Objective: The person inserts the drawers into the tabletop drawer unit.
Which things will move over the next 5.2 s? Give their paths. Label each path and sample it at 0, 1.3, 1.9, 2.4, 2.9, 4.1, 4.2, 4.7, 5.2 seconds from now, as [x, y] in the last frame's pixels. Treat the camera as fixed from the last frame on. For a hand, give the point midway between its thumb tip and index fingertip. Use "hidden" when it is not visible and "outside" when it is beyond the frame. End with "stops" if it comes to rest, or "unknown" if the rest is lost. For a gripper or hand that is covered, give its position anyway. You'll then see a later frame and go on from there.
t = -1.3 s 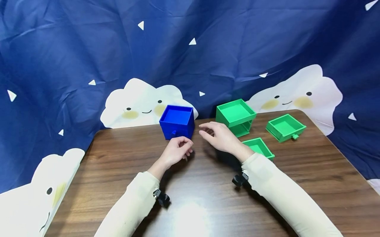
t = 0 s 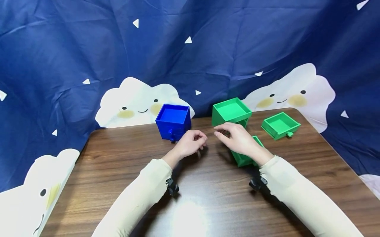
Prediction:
left hand: [210, 139] [219, 121] [224, 112] [225, 109] stops
right hand: [219, 131] [242, 137] [256, 145] [265, 152] [265, 160] [256, 164] [257, 164] [258, 162] [261, 161]

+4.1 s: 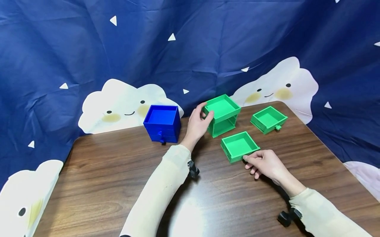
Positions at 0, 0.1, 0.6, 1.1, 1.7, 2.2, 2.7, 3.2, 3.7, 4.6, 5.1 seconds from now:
green drawer with knob: [240, 147] [240, 146] [240, 147] [241, 146] [240, 144] [235, 140] [232, 137] [231, 136] [230, 135] [228, 132] [227, 130]
right hand: [247, 161] [248, 160] [249, 158] [251, 157] [250, 154] [245, 150] [243, 148] [242, 146] [241, 144] [238, 141] [235, 137]

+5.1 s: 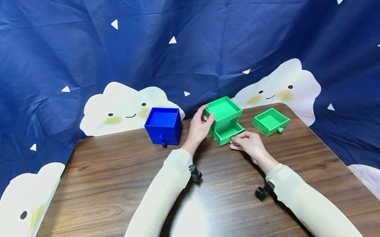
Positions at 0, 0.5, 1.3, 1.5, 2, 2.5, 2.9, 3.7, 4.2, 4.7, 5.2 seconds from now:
right hand: [237, 140] [236, 139] [233, 136] [233, 135] [232, 133] [235, 134] [239, 136] [248, 137] [259, 132] [271, 132] [279, 133]

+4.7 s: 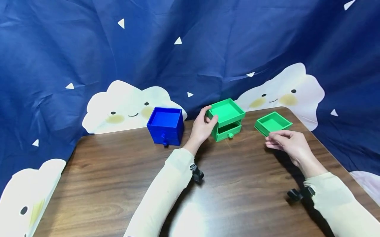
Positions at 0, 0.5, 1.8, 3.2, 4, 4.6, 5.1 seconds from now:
green drawer with knob: [273, 124] [273, 124] [273, 125] [273, 127] [269, 129] [268, 131] [264, 132]
right hand: [273, 135] [281, 137] [287, 134] [283, 135] [280, 138] [280, 141] [277, 143]

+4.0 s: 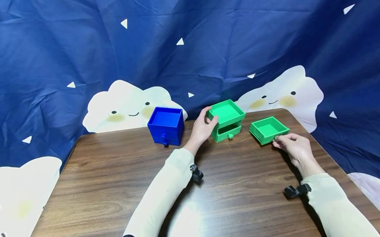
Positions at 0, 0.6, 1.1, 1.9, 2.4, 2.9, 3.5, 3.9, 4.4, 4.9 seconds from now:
green drawer with knob: [269, 130] [267, 132] [264, 133] [258, 134] [253, 134] [247, 135] [243, 136] [240, 136] [239, 135] [237, 134]
right hand: [280, 139] [279, 142] [276, 144] [270, 144] [264, 146] [257, 146] [253, 146] [251, 146] [249, 144] [247, 143]

